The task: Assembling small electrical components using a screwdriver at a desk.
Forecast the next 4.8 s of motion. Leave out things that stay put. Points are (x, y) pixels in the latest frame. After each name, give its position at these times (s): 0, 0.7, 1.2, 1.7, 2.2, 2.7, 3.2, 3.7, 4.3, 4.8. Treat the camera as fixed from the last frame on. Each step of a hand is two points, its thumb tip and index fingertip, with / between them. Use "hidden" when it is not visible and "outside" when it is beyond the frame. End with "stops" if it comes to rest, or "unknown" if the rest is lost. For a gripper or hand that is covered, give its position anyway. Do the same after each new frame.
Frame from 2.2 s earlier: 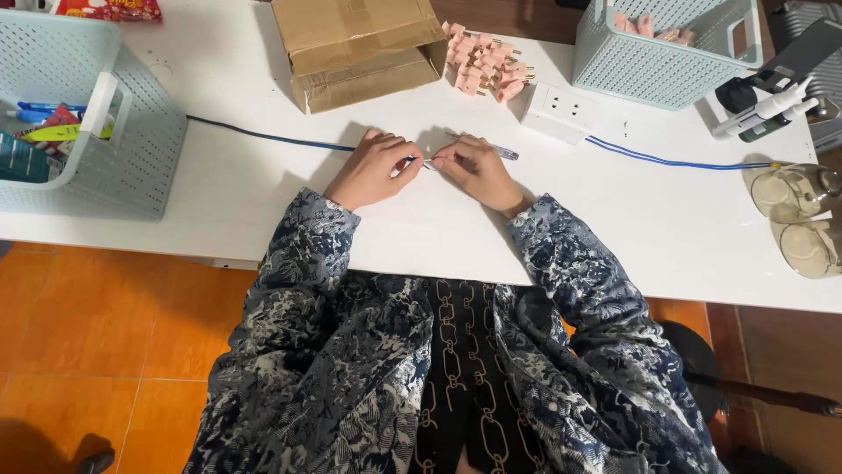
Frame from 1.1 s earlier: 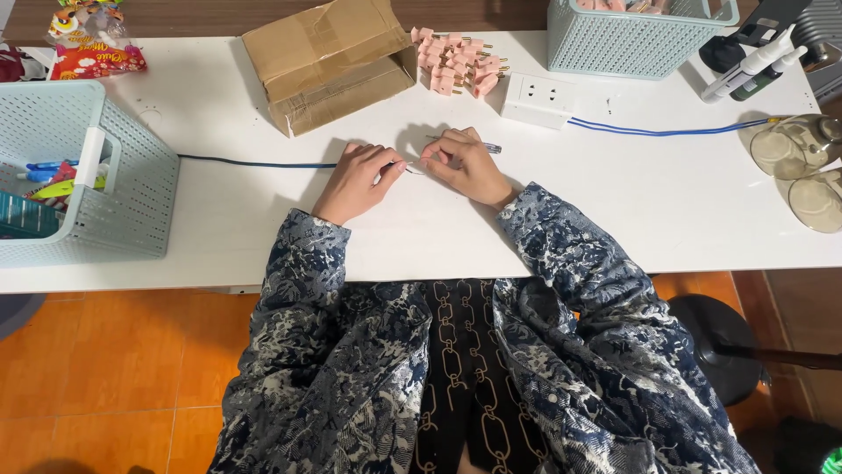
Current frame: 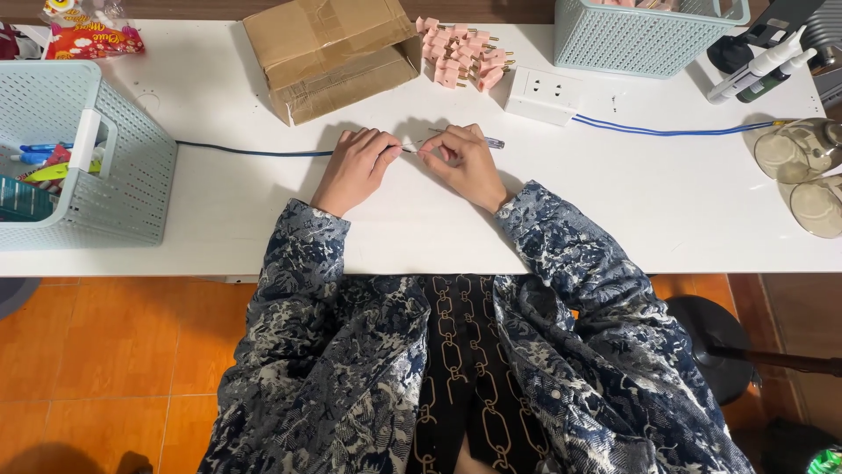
clear-handled screwdriver: (485, 141) (485, 141) (485, 141) (485, 141) (459, 136) (473, 109) (458, 78) (459, 138) (462, 110) (508, 111)
pink plug body: hidden hidden hidden hidden hidden hidden hidden (424, 145) (422, 156) (429, 167)
left hand: (400, 150)/(396, 149) (395, 143)/(398, 136) (397, 144)/(399, 138) (397, 146)/(399, 140) (382, 148)/(406, 126) (369, 143)/(391, 123) (372, 149)/(388, 137) (421, 173)/(417, 120) (425, 168)/(429, 133) (428, 177)/(443, 159)
right hand: (421, 156)/(425, 153) (426, 148)/(428, 145) (422, 153)/(424, 149) (423, 151)/(422, 151) (447, 155)/(451, 124) (487, 127)/(480, 109) (450, 91)/(463, 72) (431, 151)/(432, 142) (470, 125)/(454, 105) (477, 108)/(481, 102)

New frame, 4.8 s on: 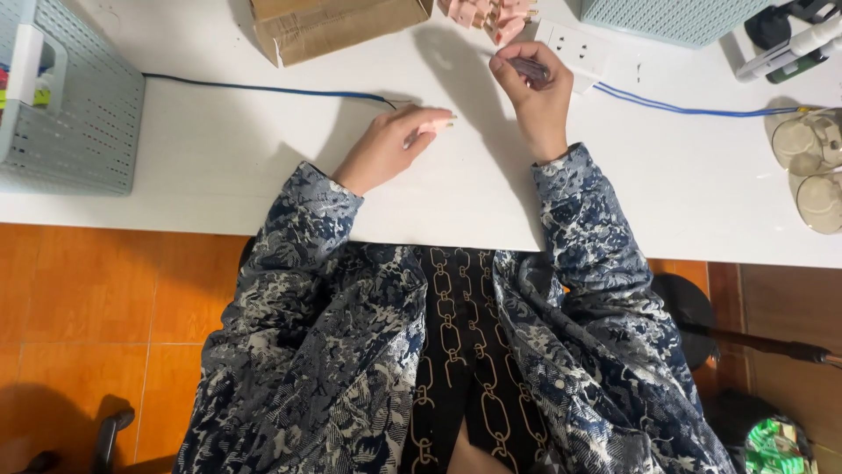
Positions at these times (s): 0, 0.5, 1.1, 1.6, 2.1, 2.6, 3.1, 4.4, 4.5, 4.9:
clear-handled screwdriver: (526, 67) (518, 50) (497, 67) (485, 79) (474, 88) (481, 92) (494, 70) (483, 95) (480, 97) (475, 103)
pink plug body: (433, 125) (443, 132) (454, 139) (443, 139) (443, 137) (449, 141) (453, 131) (449, 127) stops
left hand: (431, 137)/(449, 118) (444, 153)/(461, 145) (443, 154)/(461, 137) (444, 151)/(444, 127) (445, 152)/(445, 128) (449, 159)/(446, 136) (455, 148)/(458, 126) (453, 143)/(447, 126) stops
right hand: (494, 60)/(499, 54) (485, 70)/(492, 49) (477, 80)/(490, 38) (480, 81)/(501, 27) (474, 90)/(487, 42) (475, 90)/(496, 41) (488, 68)/(508, 24) (473, 96)/(493, 63) (474, 97)/(492, 63) (471, 101)/(483, 69)

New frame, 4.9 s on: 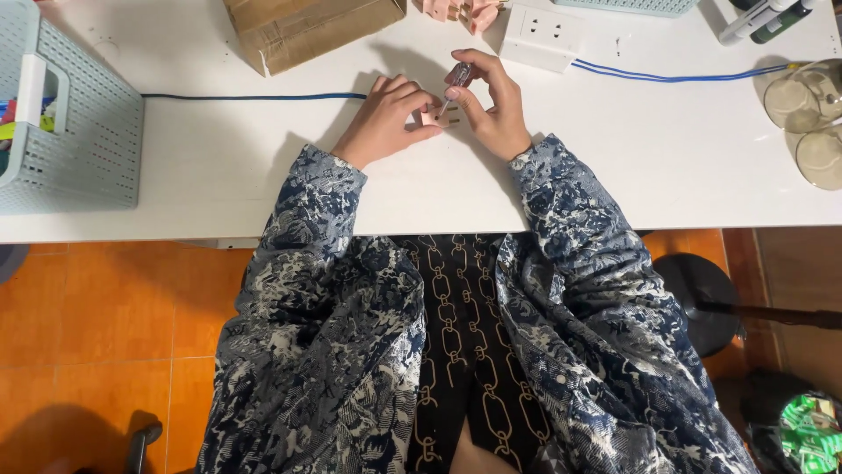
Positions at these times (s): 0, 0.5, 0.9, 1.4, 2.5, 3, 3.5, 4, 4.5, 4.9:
right hand: (449, 88)/(457, 56) (438, 92)/(452, 56) (440, 89)/(440, 67) (451, 85)/(446, 54) (452, 87)/(446, 51) (437, 97)/(437, 61) stops

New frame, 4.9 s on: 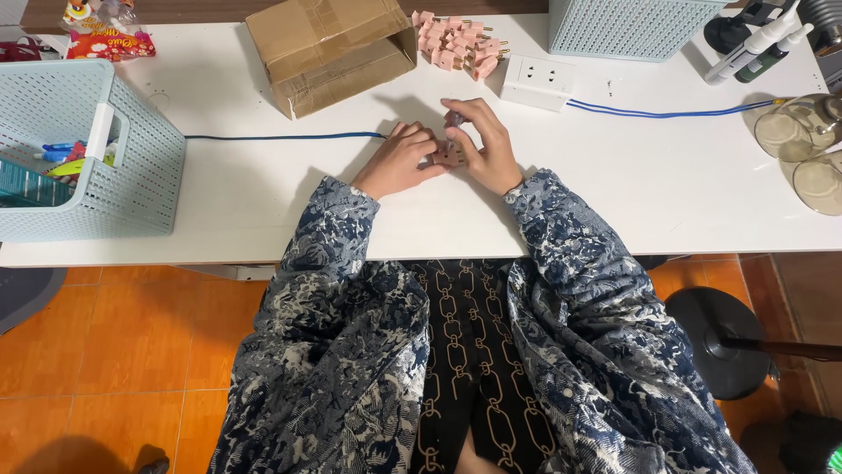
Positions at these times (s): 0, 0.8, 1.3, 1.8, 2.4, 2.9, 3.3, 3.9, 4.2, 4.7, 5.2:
clear-handled screwdriver: (451, 125) (514, 98) (478, 160) (470, 161) (458, 158) (466, 147) (471, 159) (493, 131) (494, 133) (482, 118) (503, 97)
pink plug body: (443, 155) (450, 153) (420, 114) (420, 114) (422, 120) (443, 146) (444, 159) (442, 164) stops
left hand: (446, 168)/(438, 156) (448, 138)/(461, 131) (408, 99)/(420, 89) (409, 99)/(419, 90) (412, 105)/(424, 95) (437, 130)/(443, 124) (445, 152)/(445, 141) (450, 182)/(441, 159) (451, 175)/(447, 159) (449, 173)/(446, 162) (459, 150)/(460, 136)
right hand: (448, 127)/(444, 99) (492, 94)/(502, 62) (455, 164)/(447, 157) (450, 166)/(440, 159) (443, 154)/(432, 144) (439, 160)/(445, 137) (441, 173)/(449, 153) (465, 141)/(470, 125) (477, 143)/(479, 124) (478, 131)/(464, 111) (492, 101)/(497, 85)

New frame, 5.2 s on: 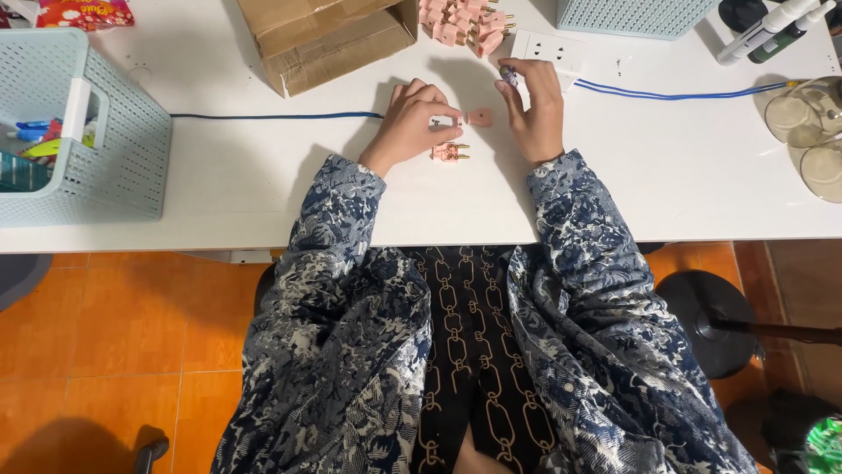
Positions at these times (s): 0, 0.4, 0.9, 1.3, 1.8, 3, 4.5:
dark blue cable: (289, 117) (289, 117) (285, 114) (290, 116) (299, 121) (301, 127) (303, 128)
clear-handled screwdriver: (509, 76) (513, 71) (496, 87) (487, 85) (486, 82) (492, 88) (492, 88)
left hand: (461, 133)/(461, 117) (411, 103)/(410, 86) (397, 115)/(377, 113) (409, 103)/(402, 121) (414, 109)/(411, 122) (436, 132)/(422, 143) (443, 153)/(438, 143)
right hand: (497, 80)/(503, 63) (506, 71)/(525, 67) (506, 91)/(506, 87) (484, 105)/(483, 86) (463, 125)/(472, 104) (445, 132)/(448, 123) (460, 149)/(466, 138)

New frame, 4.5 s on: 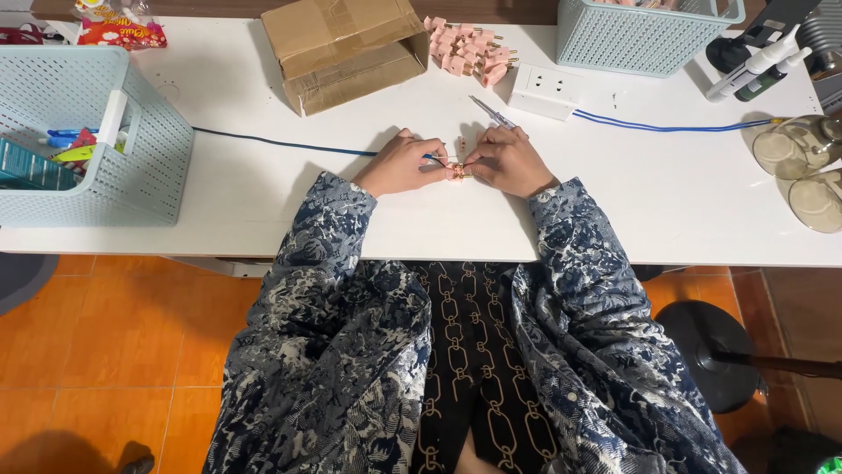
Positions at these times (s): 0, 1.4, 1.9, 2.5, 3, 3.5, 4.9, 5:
brass plug pin: (464, 166) (457, 152) (465, 138) (467, 137) (459, 142) (455, 148) (464, 142) (463, 144)
left hand: (449, 175)/(445, 167) (443, 157)/(445, 158) (449, 147)/(440, 153) (443, 140)/(441, 146) (439, 149)/(448, 144) (448, 150)/(450, 148) (442, 145)/(432, 151) (441, 145)/(431, 152)
right hand: (465, 173)/(472, 163) (454, 158)/(457, 151) (465, 143)/(470, 137) (471, 140)/(471, 134) (460, 147)/(462, 141) (456, 152)/(454, 142) (464, 145)/(464, 138) (464, 146)/(463, 139)

